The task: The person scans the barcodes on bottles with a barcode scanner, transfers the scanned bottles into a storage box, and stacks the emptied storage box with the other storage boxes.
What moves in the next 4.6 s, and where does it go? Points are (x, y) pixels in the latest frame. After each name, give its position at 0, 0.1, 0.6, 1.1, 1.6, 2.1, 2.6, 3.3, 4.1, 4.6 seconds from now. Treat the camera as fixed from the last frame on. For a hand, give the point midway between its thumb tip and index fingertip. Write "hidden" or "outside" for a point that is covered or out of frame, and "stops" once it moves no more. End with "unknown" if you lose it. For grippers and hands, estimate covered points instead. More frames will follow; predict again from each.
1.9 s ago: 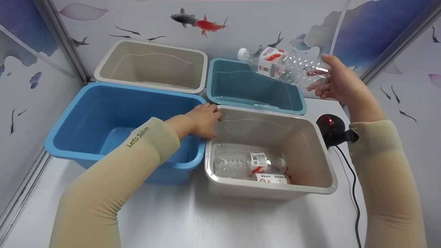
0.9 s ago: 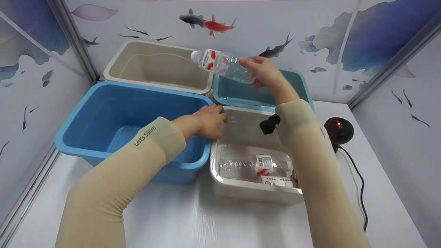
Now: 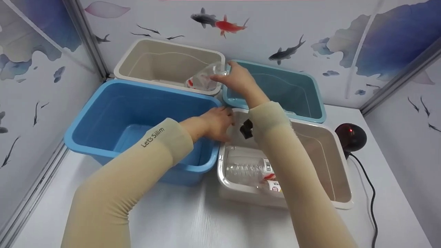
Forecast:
clear water bottle with red and white label: (205, 78) (204, 79) (205, 81) (205, 81) (200, 80) (197, 83) (192, 86) stops
clear water bottle with red and white label: (254, 169) (254, 169) (254, 169) (254, 169) (254, 169) (254, 169) (254, 169) (261, 171) (269, 149) (281, 137)
right hand: (225, 72) (227, 73) (246, 90) (242, 80) (206, 79) (209, 81) (234, 88) (274, 163) (284, 152) (299, 136)

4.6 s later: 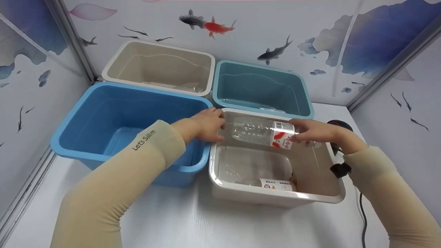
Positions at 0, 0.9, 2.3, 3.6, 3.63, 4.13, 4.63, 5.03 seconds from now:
clear water bottle with red and white label: (270, 134) (310, 106) (329, 125) (327, 126) (327, 127) (328, 128) (331, 130) (332, 125)
right hand: (288, 133) (330, 111) (335, 130) (333, 126) (333, 125) (340, 129) (354, 121) (363, 110)

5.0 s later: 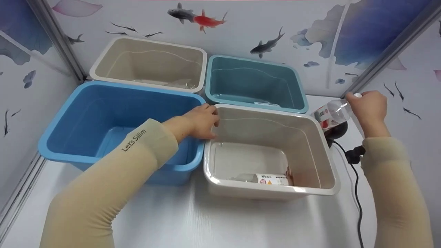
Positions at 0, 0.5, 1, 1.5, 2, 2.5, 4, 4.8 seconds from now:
clear water bottle with red and white label: (326, 117) (320, 116) (320, 117) (326, 111) (343, 84) (319, 62) (188, 66) (162, 82)
right hand: (357, 102) (342, 100) (341, 102) (356, 92) (375, 70) (361, 59) (218, 58) (217, 69)

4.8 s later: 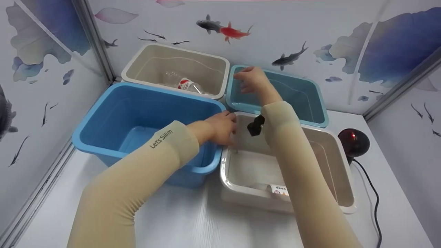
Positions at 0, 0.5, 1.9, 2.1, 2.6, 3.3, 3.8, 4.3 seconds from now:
clear bottle with white label and orange V: (276, 189) (276, 189) (276, 181) (280, 169) (286, 148) (284, 126) (285, 120) (286, 119)
left hand: (237, 139) (239, 140) (238, 139) (240, 139) (262, 134) (256, 119) (258, 110) (260, 109)
right hand: (239, 78) (254, 114) (271, 178) (275, 164) (279, 145) (299, 130) (305, 124) (311, 124)

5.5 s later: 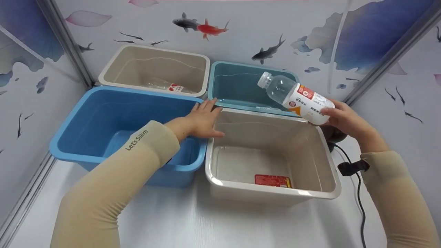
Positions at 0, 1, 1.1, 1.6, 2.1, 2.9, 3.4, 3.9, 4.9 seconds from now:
clear bottle with white label and orange V: (296, 99) (328, 108) (327, 111) (322, 121) (320, 121) hidden hidden (318, 112) (319, 113)
right hand: (318, 107) (342, 112) (340, 115) (330, 126) (329, 125) unknown

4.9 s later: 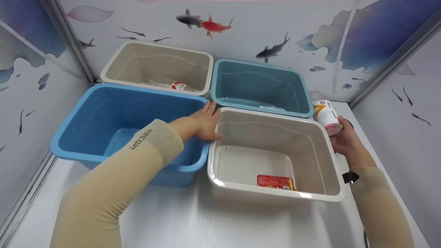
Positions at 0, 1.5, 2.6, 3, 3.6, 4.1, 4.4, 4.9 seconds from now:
clear bottle with white label and orange V: (325, 114) (340, 101) (313, 66) (287, 70) (265, 90) (259, 100) (256, 103) (262, 103)
right hand: (333, 119) (351, 108) (329, 77) (306, 72) (285, 89) (279, 97) (280, 99) (287, 94)

